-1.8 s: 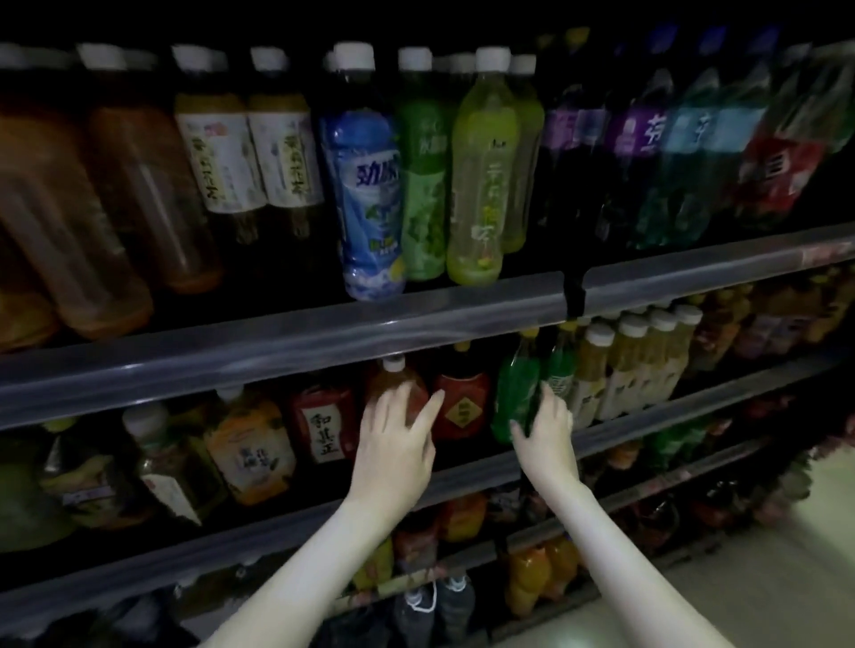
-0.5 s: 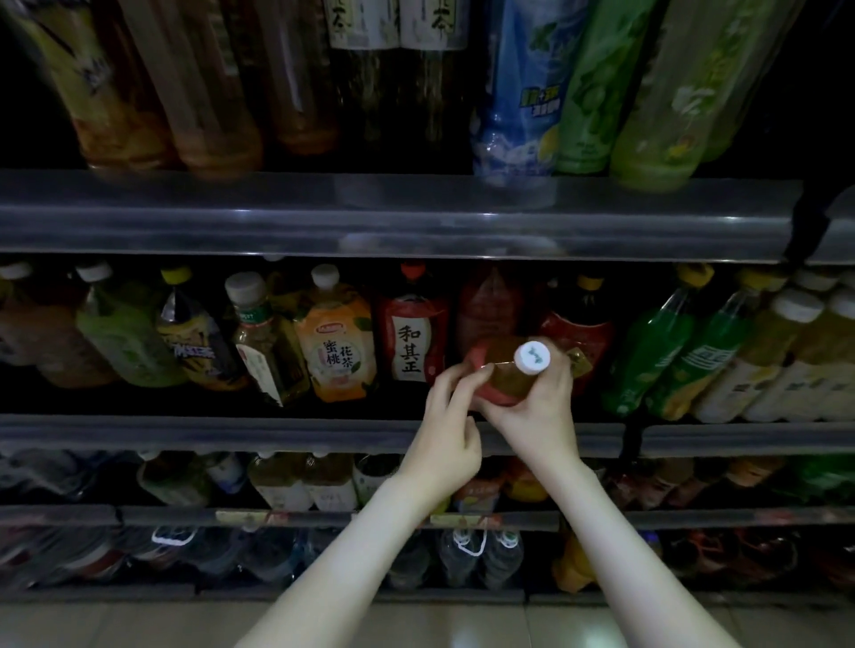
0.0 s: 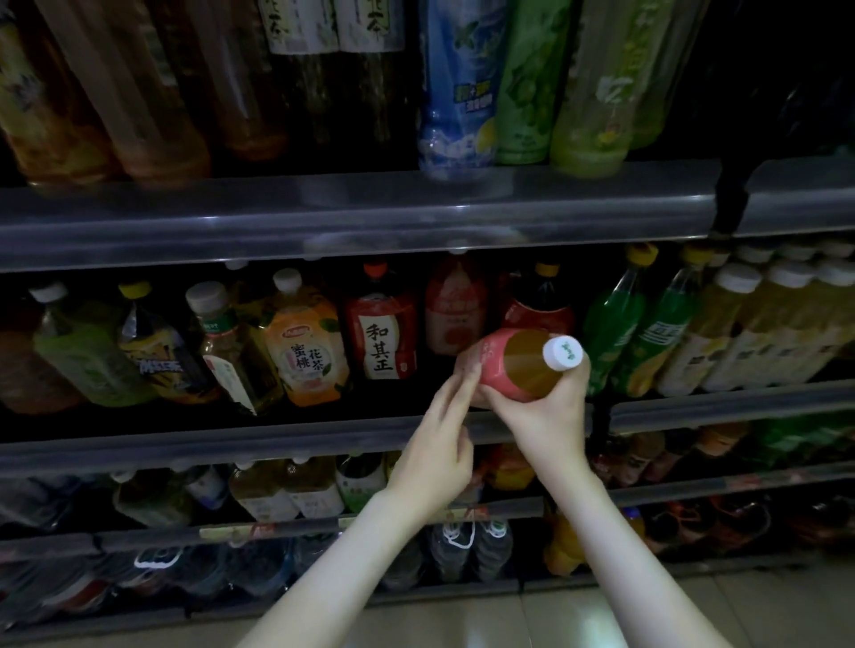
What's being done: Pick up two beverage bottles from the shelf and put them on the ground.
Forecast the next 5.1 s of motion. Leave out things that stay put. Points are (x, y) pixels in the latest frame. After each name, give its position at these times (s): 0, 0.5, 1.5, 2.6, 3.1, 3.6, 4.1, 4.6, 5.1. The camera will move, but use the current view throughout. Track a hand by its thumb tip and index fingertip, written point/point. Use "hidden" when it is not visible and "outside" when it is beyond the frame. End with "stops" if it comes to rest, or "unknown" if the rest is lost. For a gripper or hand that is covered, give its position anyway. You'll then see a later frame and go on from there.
large pink peach drink bottle with white cap: (514, 365) (460, 339) stops
red herbal tea bottle with red cap: (382, 330) (382, 330) (377, 339) (324, 429) (199, 533) outside outside outside hidden
left hand: (466, 425)/(479, 360) (444, 372)/(424, 322) (389, 371)/(393, 318) (366, 472)/(318, 389) (268, 576)/(243, 493) outside outside (188, 633)/(201, 602) (178, 414)/(180, 370)
right hand: (476, 380)/(550, 334) (455, 338)/(475, 287) (402, 361)/(417, 298) (341, 476)/(331, 376) (220, 524)/(230, 489) outside outside (225, 613)/(247, 571) (226, 394)/(264, 356)

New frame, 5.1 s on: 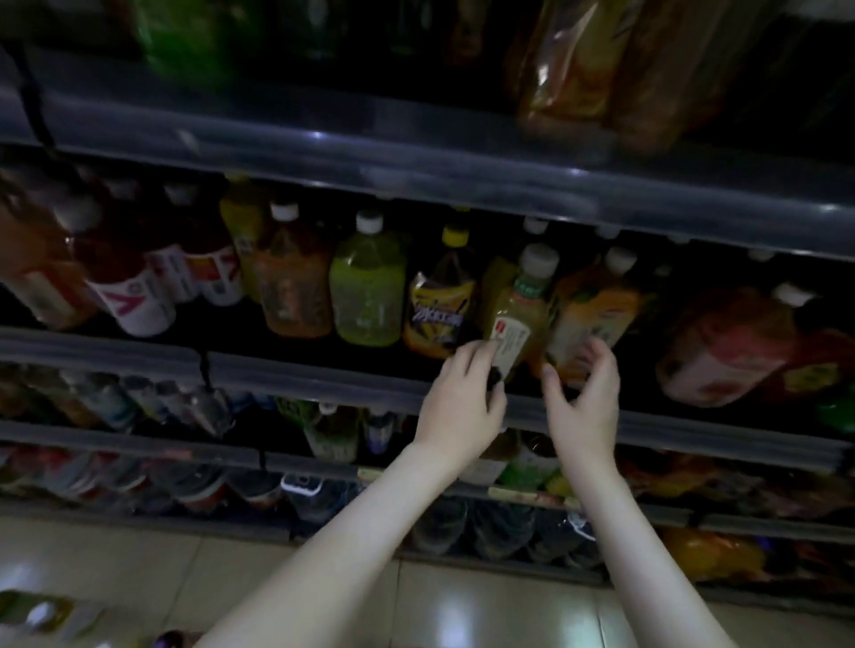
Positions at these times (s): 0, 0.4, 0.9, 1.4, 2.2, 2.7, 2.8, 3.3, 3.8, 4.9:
yellow tea bottle with green neck band: (518, 318) (514, 316) (483, 369) outside outside outside outside outside outside outside
left hand: (502, 375)/(497, 331) (513, 359)/(496, 300) (511, 444)/(456, 334) outside outside outside outside outside outside outside
right hand: (547, 364)/(584, 334) (505, 308)/(532, 280) (482, 369)/(500, 293) outside outside outside outside outside outside outside

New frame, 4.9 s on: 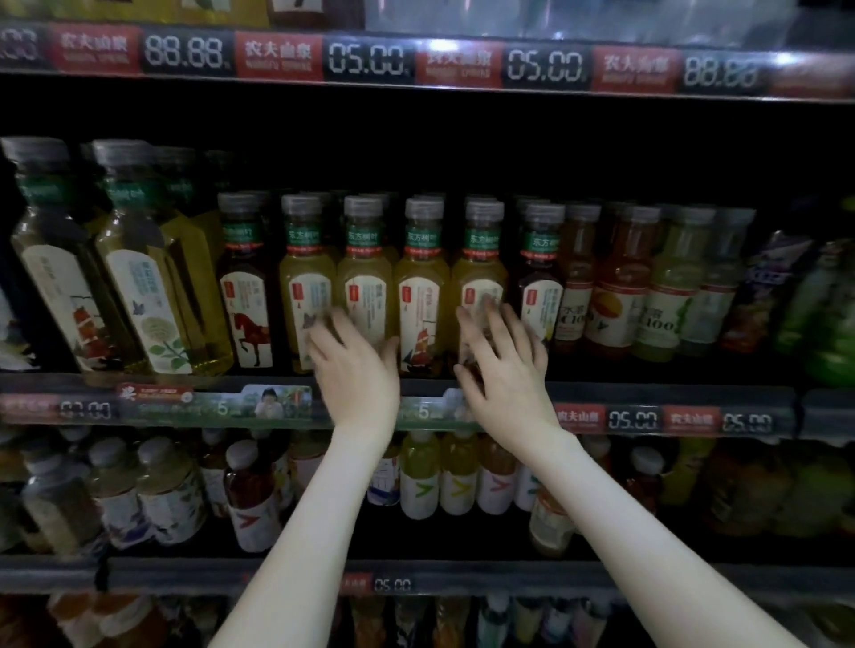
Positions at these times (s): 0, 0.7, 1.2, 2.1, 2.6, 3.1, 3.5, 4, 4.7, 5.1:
pink C100 juice bottle: (554, 514) (554, 514) (547, 477) (551, 525) (633, 494) (660, 431) (691, 327) (620, 302) (551, 294) (532, 296)
left hand: (391, 339)/(334, 311) (678, 549)/(667, 509) (615, 524)/(599, 466) (600, 538)/(574, 486) (731, 539)/(728, 436) (804, 605)/(718, 457) (729, 433)/(672, 356) (562, 344)/(541, 282) (539, 354)/(537, 286) (598, 442)/(591, 381)
right hand: (457, 362)/(460, 303) (746, 508)/(745, 461) (652, 515)/(660, 464) (622, 547)/(645, 475) (638, 574)/(666, 493) (737, 546)/(706, 461) (743, 378)/(757, 317) (629, 329)/(647, 304) (566, 353)/(583, 318) (632, 444)/(630, 388)

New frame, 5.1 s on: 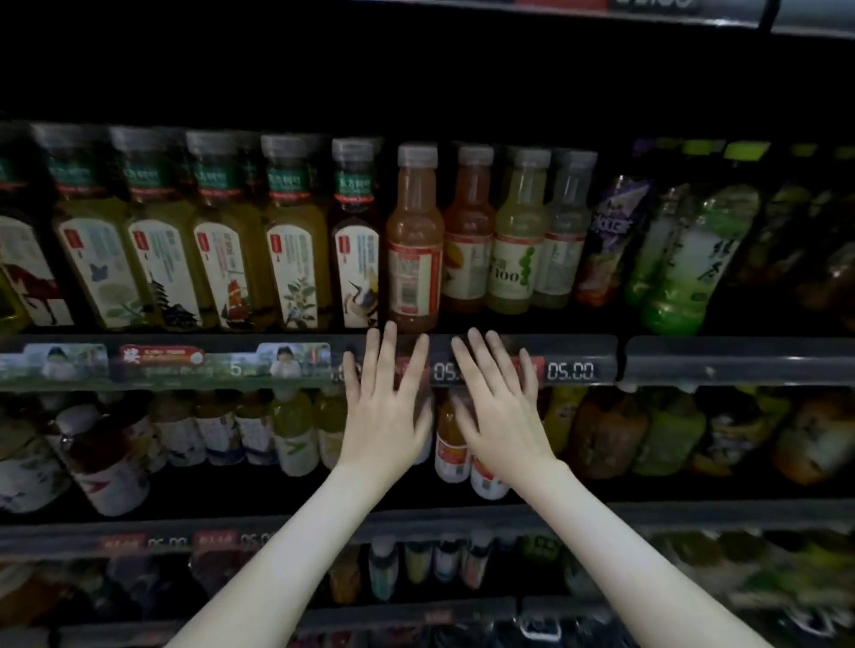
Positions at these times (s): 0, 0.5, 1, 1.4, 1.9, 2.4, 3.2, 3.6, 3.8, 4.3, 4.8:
left hand: (427, 396)/(419, 334) (468, 485)/(474, 443) (448, 500)/(444, 453) (465, 482)/(469, 430) outside outside outside outside outside outside outside
right hand: (457, 397)/(459, 340) (523, 477)/(519, 428) (475, 458)/(507, 427) (485, 463)/(514, 439) outside outside outside outside outside outside outside

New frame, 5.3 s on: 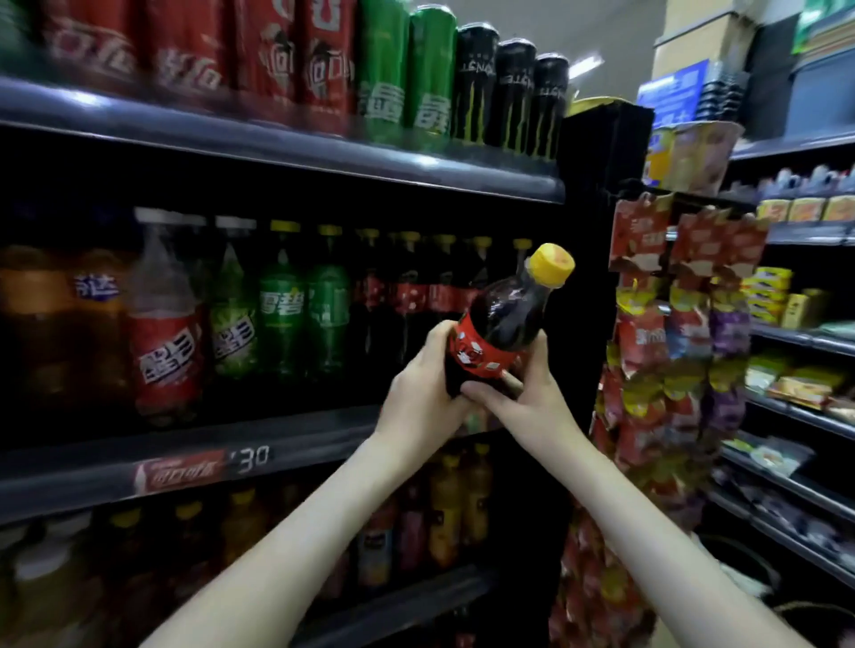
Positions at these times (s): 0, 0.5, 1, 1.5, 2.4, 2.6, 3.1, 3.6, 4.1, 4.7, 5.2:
cola bottle with yellow cap: (497, 327) (413, 308) (420, 305) hidden hidden hidden hidden hidden hidden hidden hidden
left hand: (480, 390)/(458, 319) (431, 337)/(390, 316) (426, 369)/(395, 338) outside unknown
right hand: (464, 386)/(507, 313) (446, 365)/(465, 315) (451, 401)/(446, 370) outside unknown

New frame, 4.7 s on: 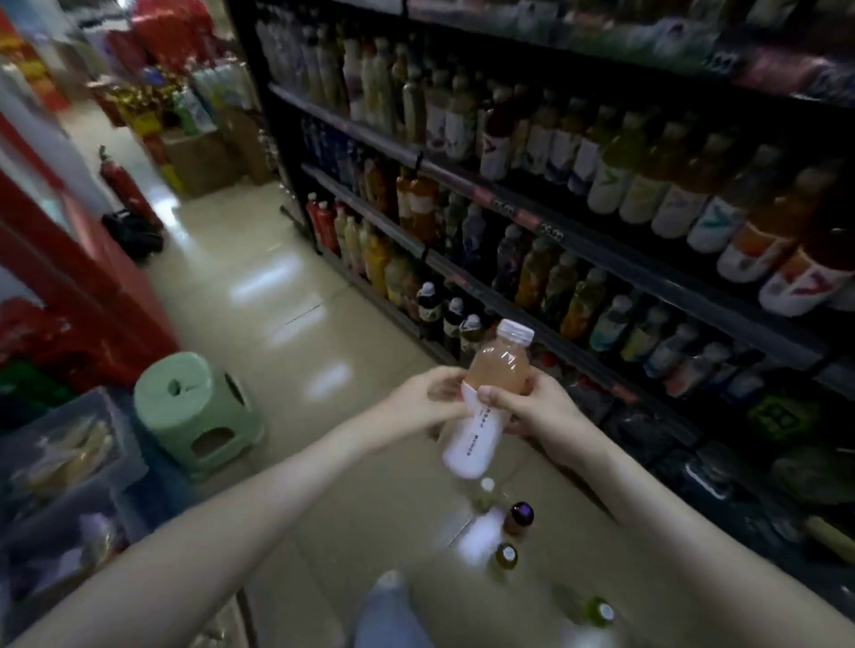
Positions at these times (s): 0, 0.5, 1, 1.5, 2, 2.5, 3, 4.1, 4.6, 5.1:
peach vitamin water bottle with white label: (486, 401) (610, 231) (680, 193) (666, 186) (665, 195) hidden hidden hidden hidden hidden
pale yellow C100 lemon drink bottle: (484, 494) (484, 494) (484, 494) (484, 494) (484, 494) (484, 494) (481, 486) (585, 139) outside outside
left hand: (479, 411)/(472, 383) (564, 234)/(579, 218) (577, 201)/(594, 178) (585, 203)/(605, 187) (529, 240)/(547, 222) (452, 392)/(466, 385) (450, 450)/(461, 438) (545, 155)/(562, 151) outside outside
right hand: (478, 389)/(483, 370) (588, 215)/(634, 207) (650, 190)/(720, 180) (652, 184)/(673, 176) (608, 234)/(652, 221) (480, 446)/(495, 427) (480, 492)/(494, 486) (552, 131)/(583, 140) outside (606, 2)/outside

